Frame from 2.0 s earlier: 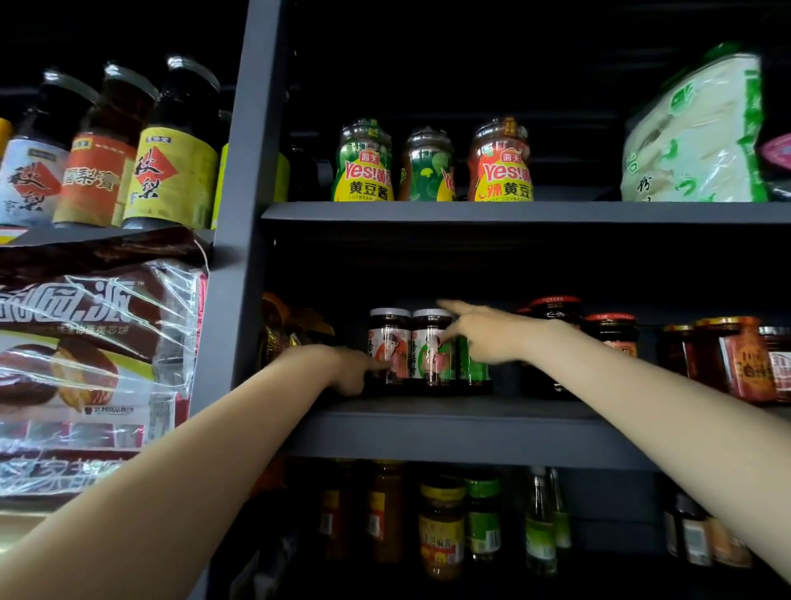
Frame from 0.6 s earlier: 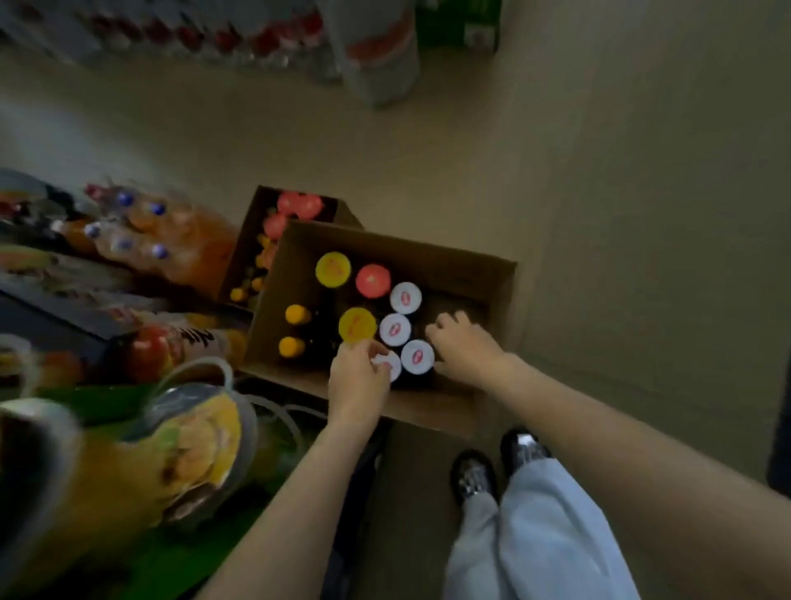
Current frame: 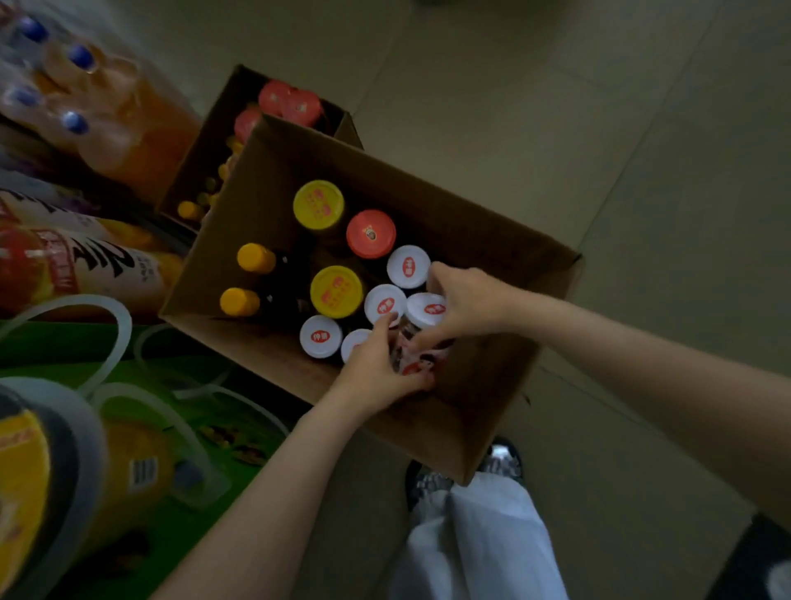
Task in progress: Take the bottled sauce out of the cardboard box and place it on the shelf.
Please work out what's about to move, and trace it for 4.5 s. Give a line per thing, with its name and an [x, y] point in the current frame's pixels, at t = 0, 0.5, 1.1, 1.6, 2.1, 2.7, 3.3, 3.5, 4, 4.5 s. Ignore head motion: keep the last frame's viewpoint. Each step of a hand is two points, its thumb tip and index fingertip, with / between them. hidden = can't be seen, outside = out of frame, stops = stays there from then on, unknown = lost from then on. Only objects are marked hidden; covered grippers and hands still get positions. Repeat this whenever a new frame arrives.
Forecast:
white-lidded sauce jar with red label: [421, 336] [352, 322] hidden hidden hidden hidden hidden hidden hidden hidden
left hand: [434, 372]/[411, 310] [380, 322]/[359, 301] unknown
right hand: [406, 346]/[426, 294] [417, 284]/[397, 236] unknown

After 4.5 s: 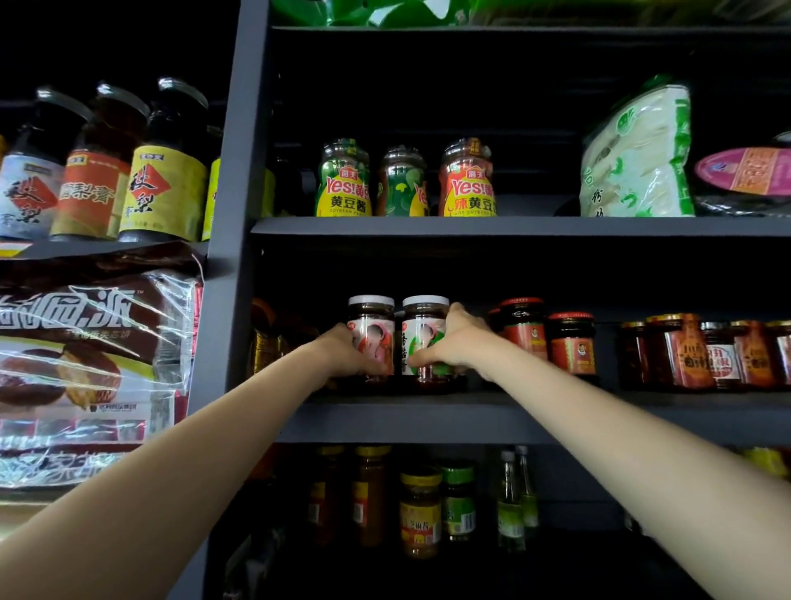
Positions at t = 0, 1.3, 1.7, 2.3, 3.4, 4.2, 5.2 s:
left hand: [390, 367]/[370, 341] [371, 340]/[373, 292] outside unknown
right hand: [405, 359]/[452, 302] [414, 333]/[407, 296] outside unknown

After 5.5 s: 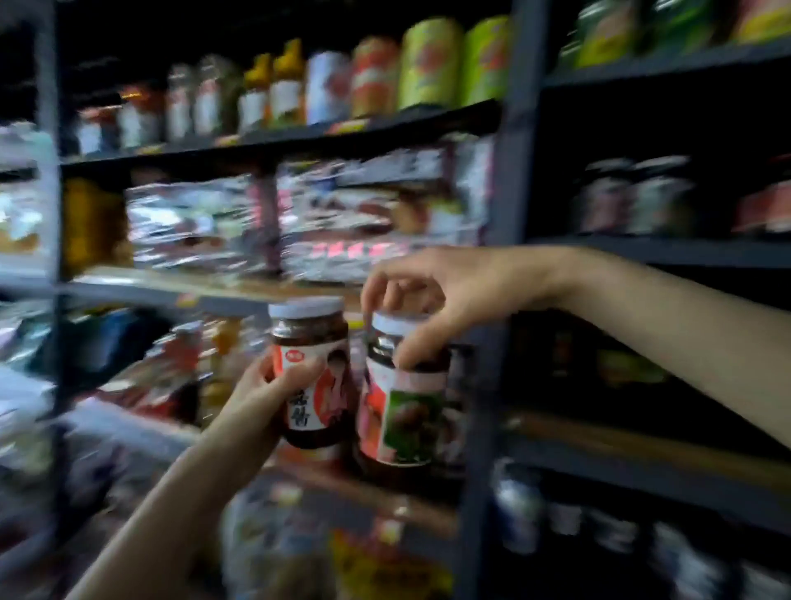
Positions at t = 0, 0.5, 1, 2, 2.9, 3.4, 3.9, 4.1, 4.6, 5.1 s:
white-lidded sauce jar with red label: [313, 371] [697, 157] [626, 171] [587, 189] [594, 193] [603, 197] [605, 197] [599, 198] [618, 194] [598, 192]
white-lidded sauce jar with red label: [403, 396] outside [752, 188] [717, 189] [694, 194] [668, 197] [666, 196] stops
left hand: [326, 390]/[334, 351] [739, 159]/[692, 136] [655, 160]/[629, 165] [614, 218]/[571, 177] [607, 222]/[579, 189] [621, 222]/[593, 195] [617, 225]/[594, 194] [612, 227]/[597, 200] [639, 176]/[656, 127] [660, 196]/[684, 173]
right hand: [389, 380]/[365, 326] outside [725, 126]/[741, 120] [680, 219]/[689, 193] [681, 219]/[695, 185] [655, 220]/[668, 192] [653, 219]/[670, 199] [646, 219]/[659, 197] outside/[765, 147] [747, 196]/[691, 194]

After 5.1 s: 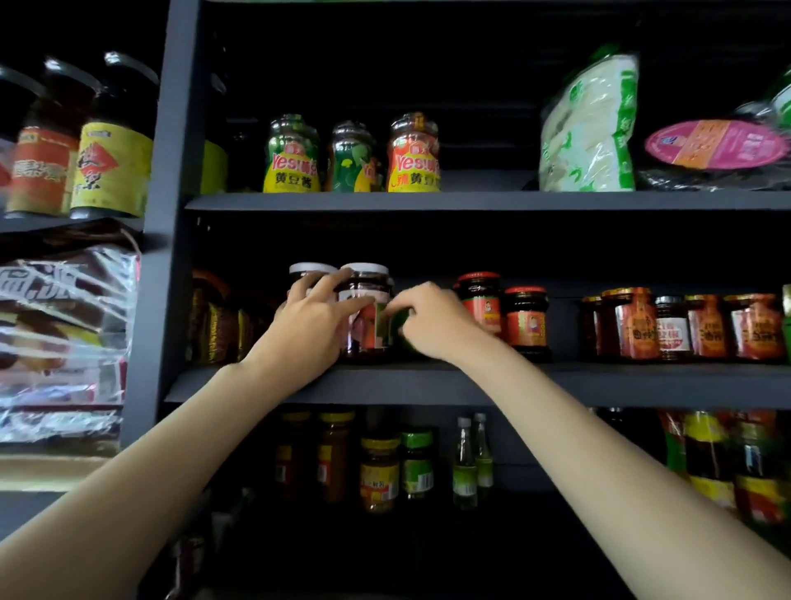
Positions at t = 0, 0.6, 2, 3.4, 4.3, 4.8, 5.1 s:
red-lidded chili sauce jar: hidden hidden hidden hidden [550, 289] [504, 309] [503, 311]

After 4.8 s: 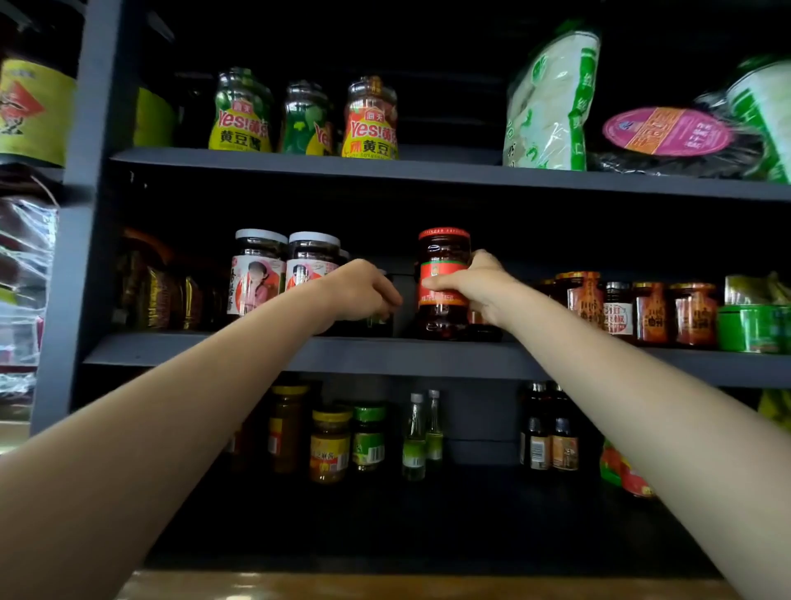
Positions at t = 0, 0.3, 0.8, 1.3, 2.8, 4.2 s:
left hand: [386, 310]/[400, 303] [384, 309]/[399, 304] [374, 300]/[395, 299] outside unknown
right hand: [416, 288]/[446, 266] [425, 320]/[452, 292] [428, 317]/[455, 287] outside unknown

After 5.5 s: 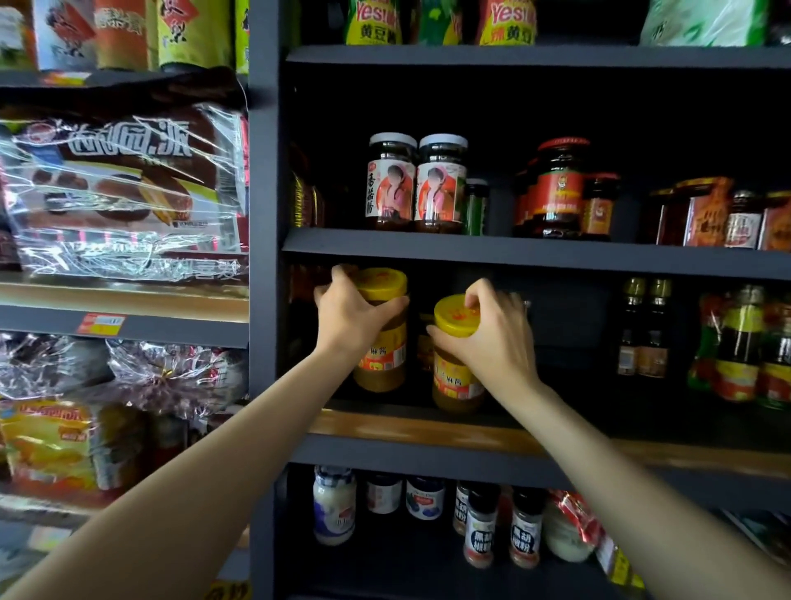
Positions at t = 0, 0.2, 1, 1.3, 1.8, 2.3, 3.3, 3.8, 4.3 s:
yellow-lidded sesame paste jar: [379, 330] [389, 339] [370, 346] [361, 328] [344, 322] [348, 315] [348, 315] hidden hidden
yellow-lidded sesame paste jar: [459, 354] [462, 358] [471, 348] [471, 348] [471, 348] [469, 354] [383, 342] [346, 335] [340, 336]
left hand: [404, 293]/[356, 263] [413, 303]/[367, 276] [350, 361]/[365, 347] [354, 362]/[361, 362] [350, 361]/[351, 359] [422, 369]/[434, 342] [384, 331]/[366, 295] [368, 319]/[337, 285] [357, 317]/[337, 291]
right hand: [428, 328]/[468, 306] [437, 315]/[466, 304] [378, 335]/[379, 295] [369, 327]/[368, 292] [357, 324]/[351, 285] [455, 343]/[482, 295] [396, 333]/[398, 310] [398, 319]/[385, 283] [386, 293]/[390, 282]

